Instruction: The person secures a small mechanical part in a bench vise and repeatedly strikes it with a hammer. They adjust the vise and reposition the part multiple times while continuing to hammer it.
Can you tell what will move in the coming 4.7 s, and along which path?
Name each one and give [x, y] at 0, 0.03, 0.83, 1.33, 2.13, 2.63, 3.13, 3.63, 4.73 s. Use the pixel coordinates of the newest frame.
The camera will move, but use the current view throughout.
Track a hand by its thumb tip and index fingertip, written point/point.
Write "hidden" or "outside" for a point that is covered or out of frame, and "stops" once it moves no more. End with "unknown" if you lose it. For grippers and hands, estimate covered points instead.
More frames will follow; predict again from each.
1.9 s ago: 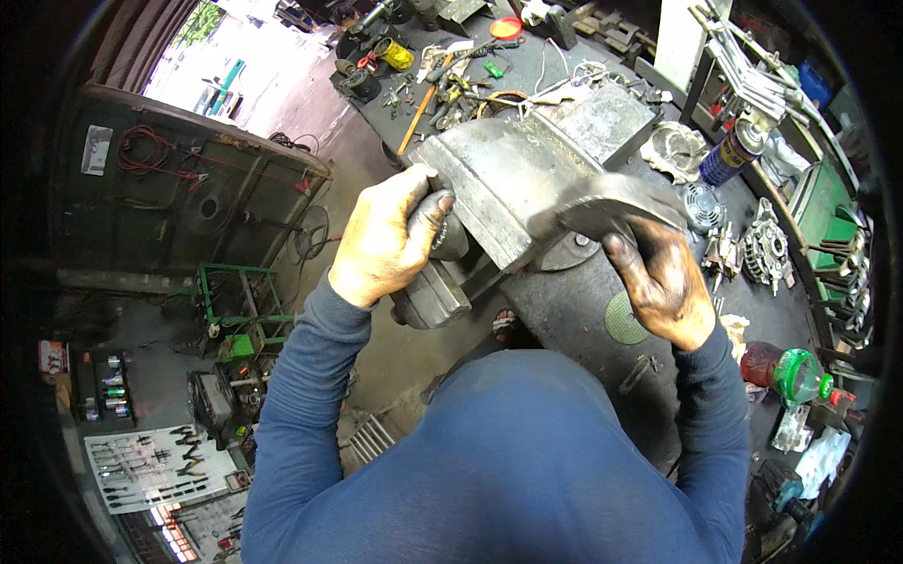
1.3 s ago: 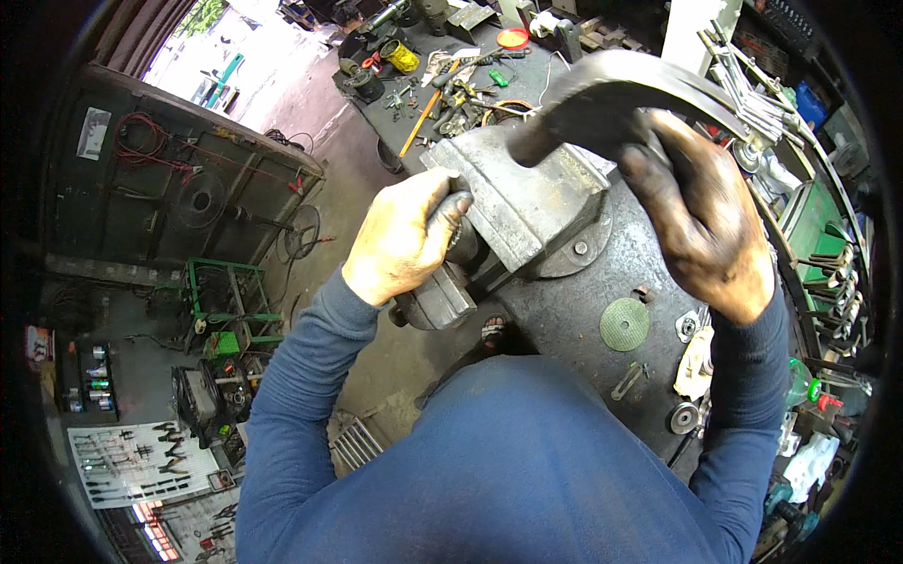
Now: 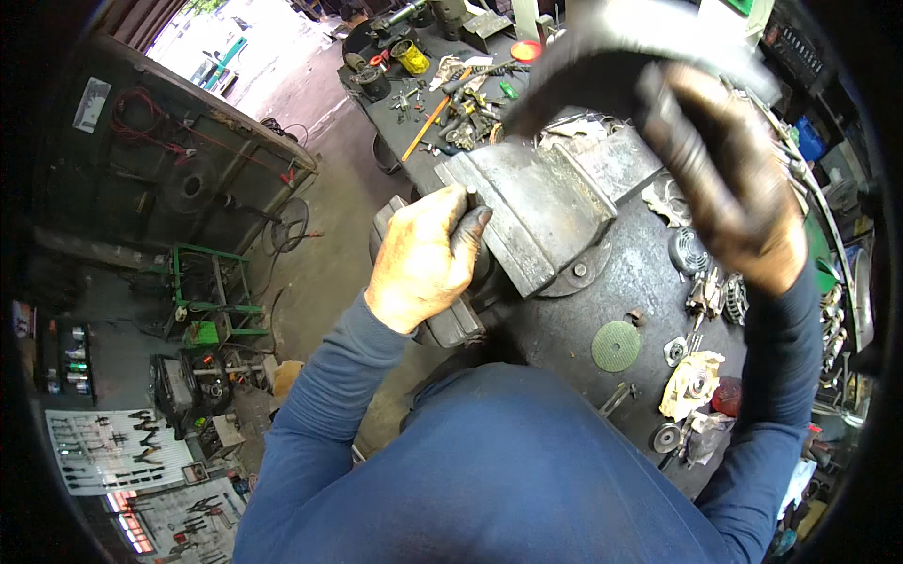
steel claw hammer: [642, 68] [649, 25] [656, 261] [664, 279] [597, 97] [637, 261] [637, 257] [624, 198] [545, 67]
thin steel punch: [470, 195] [472, 194] [438, 197] [445, 204] [476, 197] [428, 203] [435, 210] [434, 203] [467, 188]
left hand: [484, 216]/[459, 220] [485, 217]/[463, 216] [453, 197]/[457, 211] [459, 205]/[457, 217] [478, 223]/[465, 210] [439, 201]/[438, 197] [442, 200]/[442, 212] [452, 200]/[450, 214] [477, 203]/[464, 200]
right hand: [652, 151]/[637, 98] [664, 119]/[646, 64] [659, 270]/[653, 284] [666, 287]/[658, 300] [602, 140]/[612, 109] [642, 265]/[641, 285] [642, 262]/[627, 260] [629, 210]/[618, 199] [553, 124]/[564, 83]

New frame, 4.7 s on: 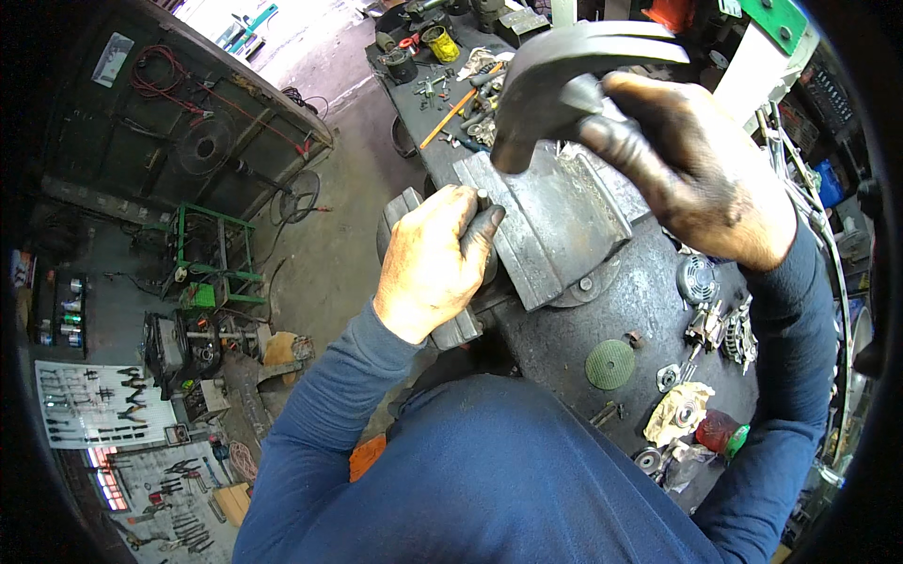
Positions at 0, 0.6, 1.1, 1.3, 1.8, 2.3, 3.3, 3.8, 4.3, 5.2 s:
steel claw hammer: [578, 87] [657, 250] [618, 143] [713, 162] [683, 208] [619, 360] [584, 379] stops
thin steel punch: [481, 199] [447, 219] [457, 200] [472, 201] [440, 213] [432, 214] hidden hidden hidden hidden
dark cylindrical toothed part: [487, 265] [487, 265] [487, 265] [487, 265] [487, 265] [487, 265] [509, 253] [528, 250] [526, 246] [498, 244]
steel vise handle bar: hidden hidden hidden hidden hidden hidden [465, 298] [499, 372] hidden hidden
left hand: [489, 216]/[477, 211] [460, 208]/[461, 226] [480, 228]/[463, 222] [488, 227]/[470, 219] [453, 211]/[463, 217] [432, 208]/[453, 202] [457, 272]/[461, 268] [505, 371]/[513, 384] [415, 254]/[427, 247] [430, 267]/[447, 234]
right hand: [580, 151]/[595, 105] [655, 271]/[650, 290] [605, 177]/[599, 150] [609, 68]/[587, 40] [680, 245]/[672, 225] [620, 369]/[624, 345] [499, 279]/[533, 234] [525, 268]/[554, 230] [519, 234]/[570, 216] [476, 239]/[533, 216]

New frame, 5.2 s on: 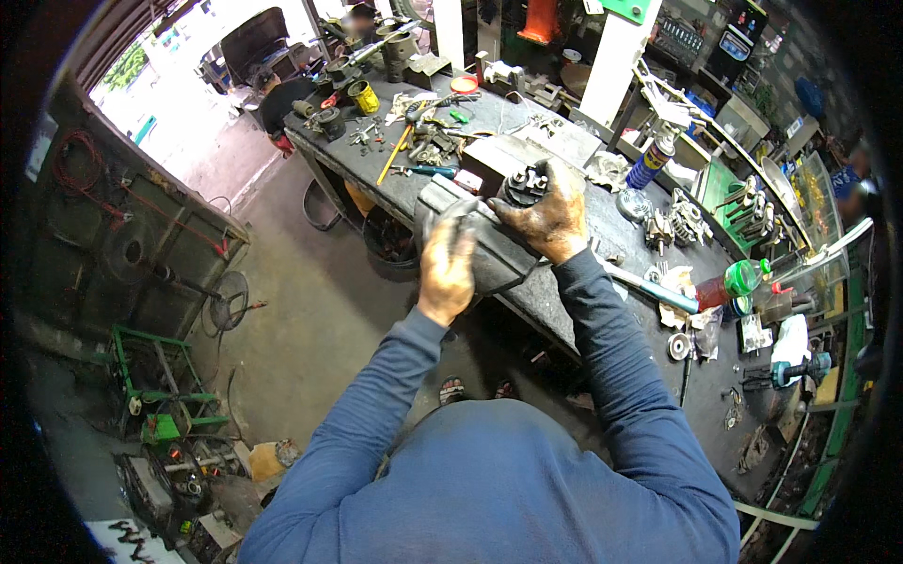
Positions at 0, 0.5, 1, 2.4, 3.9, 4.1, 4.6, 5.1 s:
steel claw hammer: [621, 276] [621, 276] [621, 276] [621, 276] [664, 287] [651, 334] [601, 349] [610, 325]
thin steel punch: hidden hidden hidden hidden [511, 165] [539, 164] [545, 163] [548, 167]
dark cylindrical toothed part: [525, 186] [521, 190] [518, 191] [536, 199] [521, 207] stops
steel vise handle bar: hidden [436, 321] [511, 364] [429, 313] stops
left hand: [468, 235]/[468, 208] [437, 308]/[450, 305] [492, 335]/[482, 330] [385, 263]/[398, 272] [505, 161]/[504, 154] [548, 178]/[540, 179] [550, 178]/[543, 183] [548, 190]/[547, 182]
right hand: [494, 202]/[529, 172] [494, 202]/[528, 174] [498, 202]/[529, 180] [519, 218]/[551, 192] [641, 306]/[642, 303] [622, 347]/[622, 352] [579, 369]/[581, 375] [595, 346]/[589, 351]

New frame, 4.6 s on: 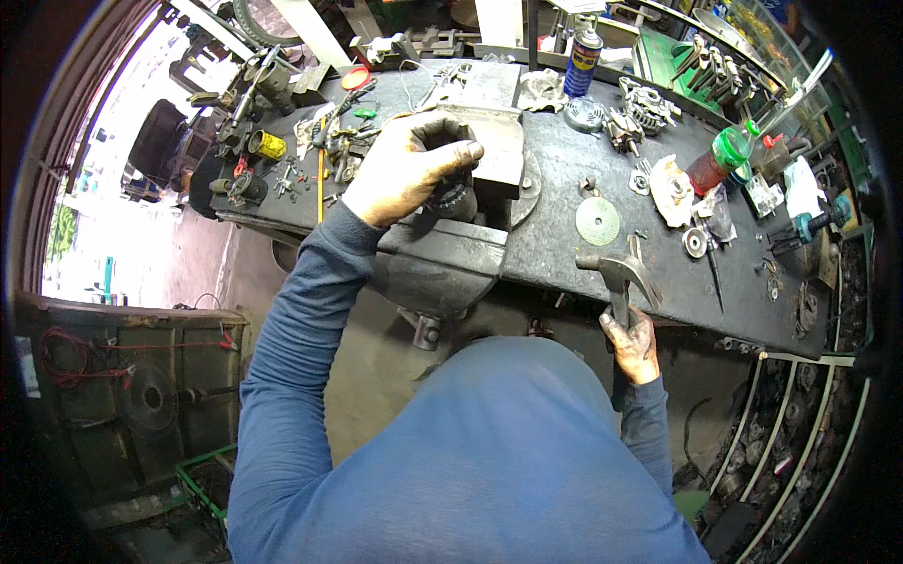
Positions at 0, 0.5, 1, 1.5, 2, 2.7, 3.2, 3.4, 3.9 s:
steel claw hammer: [618, 285] [617, 261] [608, 133] [637, 128] [623, 288] [627, 257] [656, 57] [608, 157] [625, 267]
thin steel punch: [463, 134] [468, 137] [484, 161] [480, 155] [447, 141] [468, 142] [486, 163] [483, 160] [444, 144]
left hand: [476, 149]/[472, 156] [480, 164]/[476, 154] [488, 182]/[489, 160] [481, 177]/[480, 160] [460, 144]/[457, 156] [480, 166]/[474, 157] [483, 181]/[492, 159] [482, 174]/[486, 158] [455, 147]/[451, 157]
right hand: [603, 318]/[608, 322] [610, 294]/[605, 298] [596, 152]/[593, 145] [613, 166]/[613, 163] [619, 296]/[618, 282] [617, 268]/[607, 257] [620, 149]/[608, 129] [592, 188]/[589, 172] [627, 274]/[625, 264]

